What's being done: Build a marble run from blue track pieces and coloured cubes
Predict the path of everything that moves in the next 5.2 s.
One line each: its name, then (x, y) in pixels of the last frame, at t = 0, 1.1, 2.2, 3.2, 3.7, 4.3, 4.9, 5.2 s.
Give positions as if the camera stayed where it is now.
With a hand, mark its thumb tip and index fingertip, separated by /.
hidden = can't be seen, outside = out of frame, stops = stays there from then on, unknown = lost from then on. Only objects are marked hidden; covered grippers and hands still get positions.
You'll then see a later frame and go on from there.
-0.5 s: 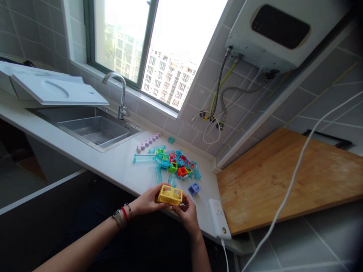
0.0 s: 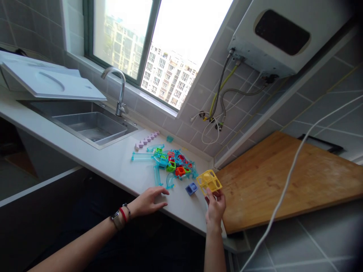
green cube: (171, 167) (171, 167) (171, 167) (175, 158) (176, 156) (179, 159) (164, 182) (161, 185)
left hand: (166, 204)/(169, 196) (166, 204)/(169, 201) (169, 165)/(171, 165) (176, 162)/(178, 160) (174, 159)/(179, 158) (180, 160)/(180, 159) (162, 180)/(166, 180) (156, 182)/(158, 182)
right hand: (209, 189)/(215, 188) (214, 187)/(218, 184) (192, 196)/(188, 196) (170, 189)/(171, 179) (171, 179)/(178, 168) (170, 181)/(176, 170) (172, 182)/(173, 175) (172, 182)/(172, 177)

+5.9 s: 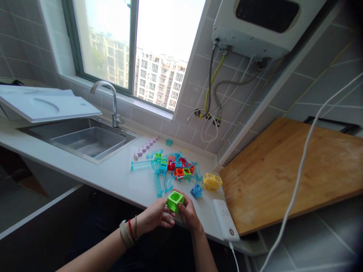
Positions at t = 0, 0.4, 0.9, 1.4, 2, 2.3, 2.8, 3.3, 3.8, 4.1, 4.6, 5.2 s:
green cube: (175, 201) (186, 204) (180, 200) (180, 200) (180, 200) (180, 200) (180, 200) (178, 199) (180, 202) (178, 205) (177, 204) (180, 204)
green cube: (187, 173) (187, 173) (187, 173) (187, 173) (186, 170) (188, 169) (196, 178) (196, 195) (195, 197) (188, 202) (180, 197) (180, 199)
left hand: (174, 198)/(176, 207) (179, 202)/(181, 205) (183, 178)/(189, 175) (180, 178)/(183, 174) (175, 175)/(182, 170) (176, 172)/(183, 167) (176, 174)/(181, 177) (178, 202)/(182, 188) (180, 209)/(183, 197) (177, 216)/(180, 192) (174, 211)/(176, 202) (178, 211)/(177, 202)
right hand: (180, 204)/(175, 191) (185, 209)/(188, 196) (188, 208)/(192, 191) (187, 200)/(187, 188) (185, 172)/(193, 163) (184, 169)/(191, 161) (205, 174)/(197, 169) (201, 187)/(197, 189) (202, 195)/(198, 192) (186, 198)/(188, 196) (173, 196)/(178, 193) (178, 206)/(180, 194)

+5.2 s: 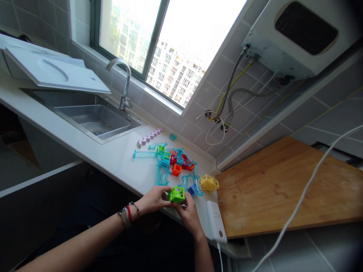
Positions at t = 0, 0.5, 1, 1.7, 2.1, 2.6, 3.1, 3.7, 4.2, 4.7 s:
yellow double cube block: (209, 184) (209, 184) (209, 184) (209, 184) (209, 184) (211, 184) (186, 179) (167, 201) (164, 202) (178, 198)
green cube: (175, 199) (176, 203) (175, 201) (176, 201) (175, 207) (176, 207) (180, 229) (190, 204) (184, 203) (189, 210)
green cube: (178, 193) (176, 196) (175, 194) (176, 194) (174, 199) (176, 198) (181, 213) (180, 193) (175, 191) (193, 204)
left hand: (174, 205)/(174, 196) (173, 208)/(176, 198) (172, 206)/(174, 195) (173, 206)/(175, 193) (207, 178)/(205, 175) (214, 187)/(217, 178) (189, 177)/(185, 172) (173, 201)/(170, 190) (169, 200)/(170, 187) (180, 216)/(180, 184)
right hand: (176, 200)/(179, 189) (176, 206)/(177, 194) (176, 207)/(177, 193) (176, 209)/(178, 193) (175, 214)/(176, 198) (175, 214)/(177, 197) (185, 230)/(180, 209) (182, 206)/(187, 190) (179, 204)/(183, 188) (189, 214)/(195, 203)

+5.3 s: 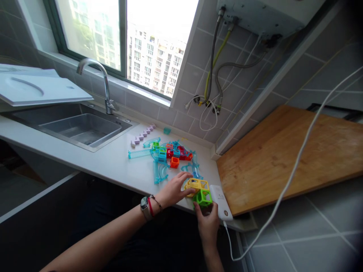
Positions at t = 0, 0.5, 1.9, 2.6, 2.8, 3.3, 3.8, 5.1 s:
yellow double cube block: (196, 187) (197, 174) stops
green cube: (203, 204) (200, 191) (201, 187) stops
green cube: (205, 197) (202, 184) stops
green cube: (156, 145) (157, 146) (159, 143) (181, 186) (181, 187) (182, 187) (187, 184) (190, 189)
left hand: (194, 191)/(195, 178) (156, 146)/(158, 146) (164, 148)/(162, 137) (184, 193)/(187, 181) (184, 194)/(187, 182) (181, 192)/(185, 182) (185, 189)/(186, 181) (166, 150)/(164, 146)
right hand: (197, 203)/(206, 203) (194, 190)/(204, 188) (164, 148)/(169, 141) (185, 198)/(191, 187) (198, 200)/(199, 194) (201, 193)/(211, 183) (199, 191)/(206, 182) (171, 200)/(167, 194)

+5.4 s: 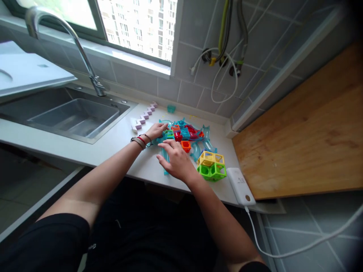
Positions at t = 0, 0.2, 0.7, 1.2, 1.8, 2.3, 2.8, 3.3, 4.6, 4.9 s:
green cube: (169, 134) (169, 134) (168, 134) (166, 134) (163, 129) (163, 129) (159, 123) (180, 180) (202, 173) (201, 171)
left hand: (170, 126)/(167, 131) (165, 125)/(167, 129) (164, 139)/(170, 130) (162, 135)/(169, 130) (159, 128)/(165, 123) (159, 129)/(163, 126) (160, 123)/(162, 122) (174, 176)/(184, 166) (202, 180)/(207, 166) (198, 177)/(199, 163)
right hand: (158, 156)/(158, 145) (156, 151)/(157, 138) (167, 140)/(174, 135) (164, 139)/(173, 136) (163, 139)/(171, 132) (163, 139)/(172, 133) (165, 135)/(173, 130) (184, 194)/(188, 175) (204, 180)/(204, 165) (202, 184)/(206, 161)

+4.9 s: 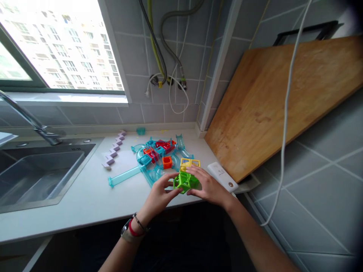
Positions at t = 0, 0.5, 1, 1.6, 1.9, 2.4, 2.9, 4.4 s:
yellow double cube block: (190, 164) (190, 164) (190, 164) (190, 164) (191, 167) (191, 171) stops
green cube: (195, 184) (195, 184) (195, 184) (194, 180) (195, 184) (197, 189) stops
green cube: (193, 178) (193, 178) (193, 178) (195, 174) (196, 177) (198, 182) stops
green cube: (185, 183) (185, 183) (185, 183) (183, 181) (183, 183) (185, 190) (186, 193) (186, 193)
green cube: (183, 181) (183, 175) (186, 173) (184, 173) (184, 176) (186, 183) stops
left hand: (182, 189)/(180, 175) (182, 180)/(183, 171) (188, 178)/(190, 167) (179, 165)/(181, 157) (189, 173)/(181, 161) (195, 192)/(183, 171) (149, 202)/(153, 197) (141, 213)/(143, 207)
right hand: (188, 193)/(184, 171) (194, 183)/(190, 169) (196, 183)/(192, 167) (201, 169)/(200, 161) (199, 173)/(201, 163) (205, 174)/(200, 167) (206, 173)/(204, 165) (172, 162)/(170, 162)

